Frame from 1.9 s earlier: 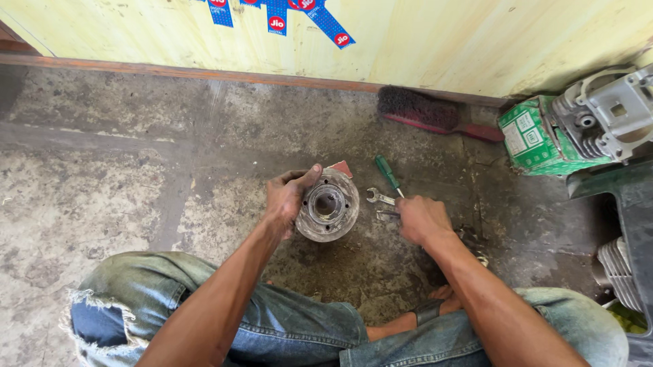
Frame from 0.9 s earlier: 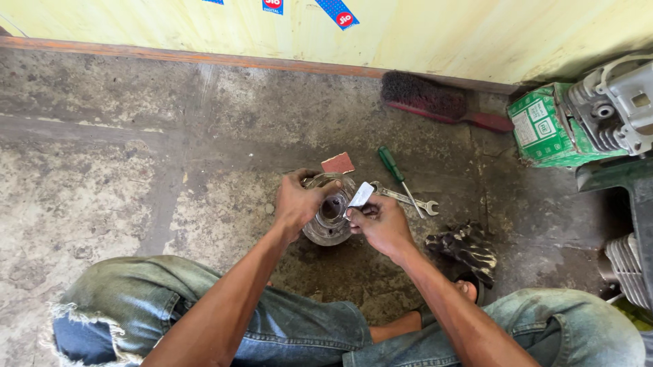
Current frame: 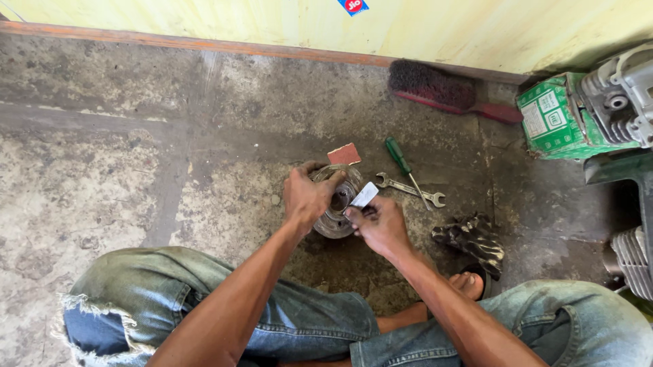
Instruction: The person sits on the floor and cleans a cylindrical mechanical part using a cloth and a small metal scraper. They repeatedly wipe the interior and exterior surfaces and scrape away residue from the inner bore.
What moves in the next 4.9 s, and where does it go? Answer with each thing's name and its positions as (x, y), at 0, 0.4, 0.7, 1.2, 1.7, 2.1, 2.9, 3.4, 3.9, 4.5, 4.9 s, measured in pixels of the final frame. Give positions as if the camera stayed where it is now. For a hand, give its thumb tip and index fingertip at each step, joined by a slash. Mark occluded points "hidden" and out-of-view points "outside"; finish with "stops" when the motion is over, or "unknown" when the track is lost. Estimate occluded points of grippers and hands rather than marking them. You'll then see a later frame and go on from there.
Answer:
small flat metal scraper: (362, 198) (361, 199) (350, 209) (357, 204) (362, 198) (360, 201) (362, 204) (359, 207) (361, 205) (357, 211) (373, 202)
right hand: (347, 212)/(348, 211) (347, 209)/(350, 207) (340, 223)/(343, 220) (349, 219)/(351, 218) (353, 208)/(356, 206) (350, 210)/(352, 210) (355, 215)/(355, 211) (353, 221)/(358, 220) (353, 219)/(361, 219) (350, 223)/(355, 224) (364, 212)/(363, 212)

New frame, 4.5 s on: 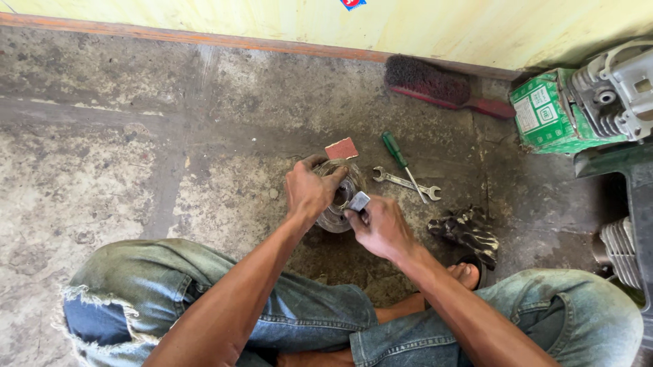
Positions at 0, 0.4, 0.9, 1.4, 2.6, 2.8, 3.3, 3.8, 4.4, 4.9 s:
small flat metal scraper: (357, 203) (373, 194) (364, 207) (364, 210) (357, 199) (357, 199) (362, 195) (363, 198) (367, 202) (364, 194)
left hand: (344, 170)/(324, 159) (340, 172)/(320, 162) (343, 170)/(323, 160) (340, 171)/(323, 162) (343, 169)/(323, 159) (341, 171)/(324, 161) (342, 171)/(324, 162) (347, 172)/(331, 163) (349, 213)/(331, 165) (341, 160)/(320, 162)
right hand: (350, 215)/(354, 216) (363, 204)/(362, 204) (355, 209)/(354, 208) (353, 216)/(352, 212) (351, 211)/(350, 208) (352, 213)/(355, 210) (360, 211)/(372, 215) (363, 212)/(365, 206) (360, 214)/(368, 213) (353, 208)/(357, 201)

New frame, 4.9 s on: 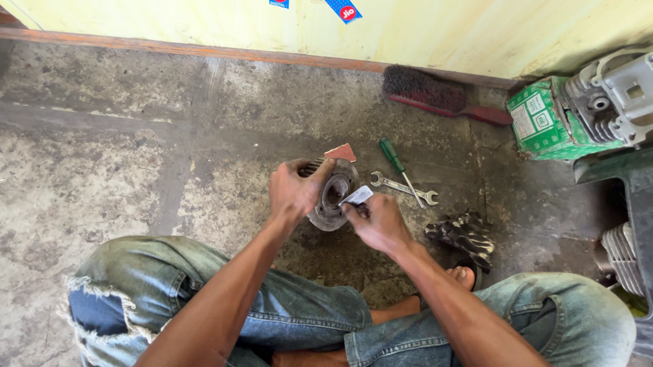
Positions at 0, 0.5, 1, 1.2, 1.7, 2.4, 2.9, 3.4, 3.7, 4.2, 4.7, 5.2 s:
small flat metal scraper: (356, 197) (355, 194) (354, 196) (356, 193) (353, 197) (361, 187) (360, 184) (356, 193) (358, 193) (362, 189) (357, 194) (352, 197)
left hand: (332, 163)/(315, 165) (333, 161)/(324, 167) (333, 157)/(322, 167) (332, 155)/(323, 166) (331, 155)/(324, 166) (324, 148)/(320, 156) (329, 153)/(323, 161) (331, 154)/(325, 161) (331, 159)/(325, 165) stops

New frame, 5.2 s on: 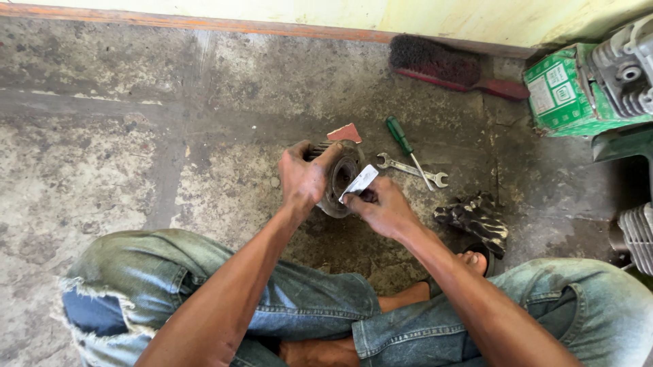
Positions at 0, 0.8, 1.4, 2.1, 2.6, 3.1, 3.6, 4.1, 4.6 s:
finned metal cylinder: (336, 178) (334, 178) (335, 180) (336, 165) (334, 167) stops
small flat metal scraper: (359, 182) (358, 180) (363, 178) (375, 167) (372, 168) (364, 169) stops
left hand: (337, 147)/(330, 152) (336, 147)/(329, 154) (341, 151)/(330, 156) (334, 127)/(323, 141) (341, 152)/(324, 121) (339, 146)/(325, 128) stops
right hand: (348, 202)/(348, 197) (346, 196)/(347, 194) (349, 198)/(347, 192) (361, 176)/(366, 173) (360, 180)/(364, 178) (353, 180)/(354, 180) (352, 182)/(357, 183) (348, 185)/(350, 183) (349, 182)/(353, 179)

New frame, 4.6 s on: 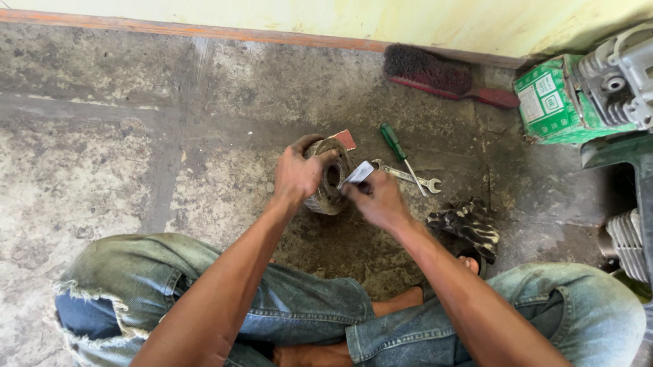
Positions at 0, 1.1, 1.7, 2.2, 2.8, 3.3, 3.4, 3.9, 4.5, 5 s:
small flat metal scraper: (357, 175) (351, 180) (353, 184) (367, 173) (374, 167) (354, 184) (353, 184) (348, 184) stops
left hand: (331, 156)/(320, 141) (331, 157)/(321, 141) (333, 160)/(322, 140) (338, 166)/(323, 141) (329, 157)/(305, 136) (333, 152)/(313, 153) (334, 152)/(310, 150) (327, 147)/(306, 155) stops
right hand: (344, 190)/(348, 187) (344, 198)/(345, 194) (346, 202)/(339, 196) (360, 181)/(361, 178) (361, 178)/(365, 176) (343, 198)/(347, 198) (342, 197)/(349, 197) (338, 195)/(341, 191) (335, 199)/(333, 192) (338, 202)/(339, 197)

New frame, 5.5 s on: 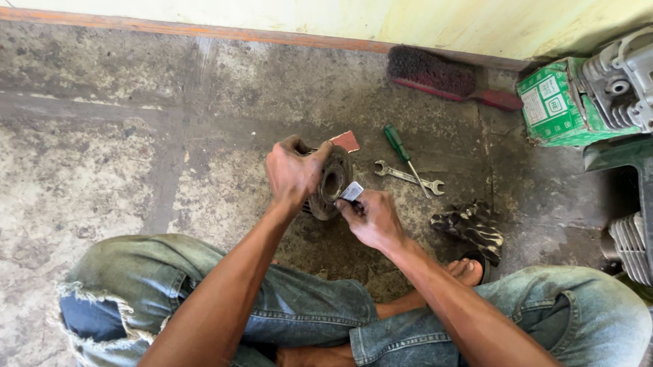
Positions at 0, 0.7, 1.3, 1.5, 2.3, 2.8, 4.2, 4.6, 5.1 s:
small flat metal scraper: (350, 193) (355, 186) (358, 180) (361, 179) (357, 178) (355, 181) (353, 182) (356, 181) (349, 190)
left hand: (327, 144)/(307, 151) (330, 145)/(308, 149) (328, 145)/(309, 146) (329, 140)/(312, 150) (327, 140)/(313, 139) (330, 142)/(322, 138) stops
right hand: (340, 205)/(340, 199) (345, 195)/(345, 190) (351, 191)/(353, 189) (352, 190)/(356, 191) (349, 188)/(348, 187) (348, 190)/(346, 187) (352, 195)/(351, 191) (351, 192)/(356, 194) (348, 201)/(345, 195)

